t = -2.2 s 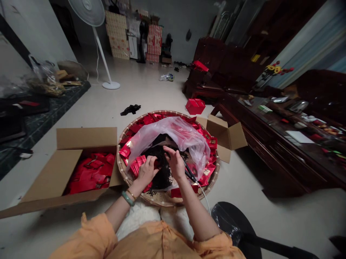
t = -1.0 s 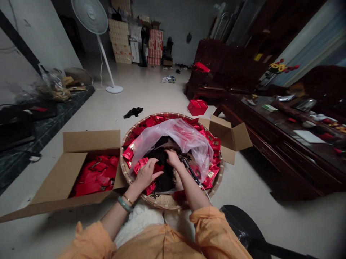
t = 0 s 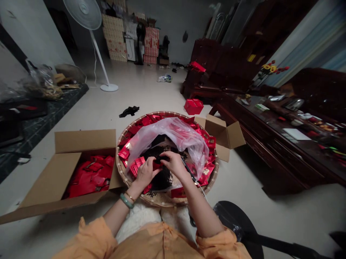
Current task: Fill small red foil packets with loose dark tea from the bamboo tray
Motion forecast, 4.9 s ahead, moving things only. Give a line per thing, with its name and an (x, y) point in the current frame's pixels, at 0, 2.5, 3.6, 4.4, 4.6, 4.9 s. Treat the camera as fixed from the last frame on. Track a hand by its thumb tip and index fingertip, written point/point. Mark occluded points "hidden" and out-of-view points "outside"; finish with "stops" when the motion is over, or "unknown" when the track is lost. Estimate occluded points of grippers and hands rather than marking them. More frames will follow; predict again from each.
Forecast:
left hand: (159, 167)/(156, 159) (160, 167)/(155, 158) (158, 167)/(155, 174) (156, 173)/(159, 162) (157, 174)/(160, 164) (159, 177)/(159, 166)
right hand: (162, 160)/(159, 155) (168, 161)/(163, 157) (169, 165)/(168, 171) (167, 164)/(160, 169) (165, 171)/(160, 172) (163, 172)/(161, 173)

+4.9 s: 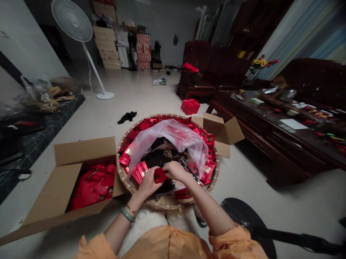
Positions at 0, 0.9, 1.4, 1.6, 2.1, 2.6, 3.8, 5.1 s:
red foil packet: (159, 176) (157, 173) (157, 171) (160, 174) (159, 173) (158, 176) (153, 174) (156, 170)
left hand: (161, 180)/(160, 169) (161, 177)/(157, 167) (161, 175)/(157, 165) (164, 181)/(162, 170) (160, 182)/(159, 175) (160, 183)/(158, 173) (155, 173)/(152, 167) (157, 173)/(155, 163)
right hand: (164, 175)/(163, 176) (168, 163)/(165, 162) (158, 177)/(159, 173) (162, 171)/(163, 174) (165, 167)/(165, 165) unknown

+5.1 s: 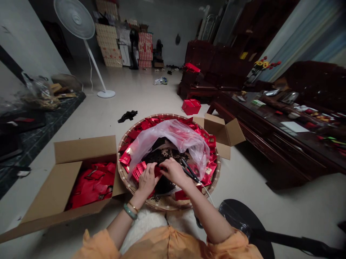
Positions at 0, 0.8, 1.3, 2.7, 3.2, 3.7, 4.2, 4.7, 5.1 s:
red foil packet: (157, 170) (157, 172) (162, 178) (160, 171) (160, 172) (161, 170) (162, 172) (159, 170) (158, 167)
left hand: (158, 173)/(156, 163) (160, 177)/(158, 171) (166, 189)/(162, 175) (160, 186)/(160, 172) (161, 184)/(159, 172) (161, 182)/(159, 171) (162, 184)/(159, 173) (160, 181)/(156, 173) (161, 178)/(156, 168)
right hand: (161, 171)/(158, 167) (164, 166)/(162, 165) (159, 162)/(165, 168) (166, 170)/(165, 170) (166, 167)/(166, 162) (167, 170)/(165, 167) (168, 172)/(166, 170) (172, 164)/(170, 162) (165, 162)/(165, 161)

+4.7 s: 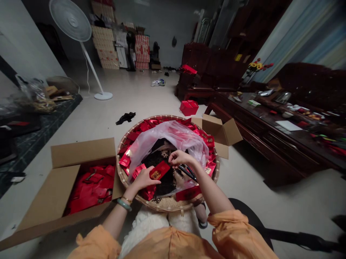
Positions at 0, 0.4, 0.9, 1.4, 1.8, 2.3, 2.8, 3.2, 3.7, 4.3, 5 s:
red foil packet: (159, 171) (158, 168) (162, 166) (162, 170) (161, 173) (160, 177) (161, 178) (160, 173) (160, 173) (162, 179) (161, 178)
black corded handheld heat sealer: (187, 171) (187, 171) (187, 171) (187, 171) (187, 171) (187, 171) (187, 171) (187, 171) (186, 165) (182, 167) (181, 167)
left hand: (160, 183)/(156, 174) (161, 179)/(156, 169) (165, 179)/(162, 167) (162, 185)/(163, 169) (166, 165)/(167, 168) (164, 163)/(167, 169) (170, 174)/(167, 173) (166, 171)/(164, 170) (166, 172)/(163, 172) (170, 179)/(167, 176) (161, 165)/(167, 175)
right hand: (172, 165)/(170, 163) (165, 163)/(165, 162) (163, 156)/(168, 160) (163, 152)/(170, 160) (160, 154)/(166, 158) (158, 156)/(163, 160) (157, 157)/(164, 163) (174, 152)/(174, 156) (181, 168)/(184, 162) (171, 167)/(170, 168) (172, 168)/(171, 169)

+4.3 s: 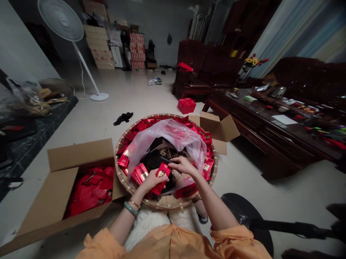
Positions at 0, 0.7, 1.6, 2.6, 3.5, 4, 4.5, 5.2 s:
red foil packet: (161, 178) (160, 177) (159, 178) (160, 178) (163, 178) (163, 182) (188, 138) hidden
black corded handheld heat sealer: (178, 165) (178, 164) (178, 165) (179, 166) (185, 164) (192, 170) stops
left hand: (169, 177)/(166, 174) (159, 164)/(165, 174) (159, 164)/(165, 174) (159, 165)/(166, 174) (162, 166)/(168, 176) (165, 168)/(169, 179) (149, 160)/(155, 162) (147, 168)/(150, 163)
right hand: (169, 165)/(169, 166) (170, 166)/(170, 167) (169, 166)/(170, 170) (170, 167)/(170, 169) (176, 162)/(176, 161) (168, 164)/(171, 170) (199, 144)/(197, 146) (156, 180)/(156, 179)

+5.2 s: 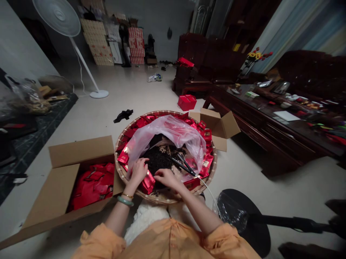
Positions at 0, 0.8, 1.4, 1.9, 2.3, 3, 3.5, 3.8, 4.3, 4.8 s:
red foil packet: (148, 181) (150, 175) (161, 165) (162, 167) (162, 167) (161, 171) (165, 173) (163, 171) (153, 166) (150, 164)
left hand: (146, 164)/(150, 160) (146, 167)/(149, 161) (160, 165)/(161, 165) (161, 166)/(161, 164) (157, 161)/(158, 161) (153, 160)/(156, 159) (160, 178)/(165, 165) (159, 176)/(163, 164) (154, 169)/(151, 159) (152, 167)/(148, 159)
right hand: (155, 176)/(155, 175) (155, 173)/(153, 173) (170, 159)/(168, 152) (168, 159)/(169, 162) (166, 169)/(161, 165) (169, 169)/(162, 169) (167, 164)/(159, 169) (169, 162)/(160, 169) (161, 172)/(166, 157) (159, 180)/(158, 161)

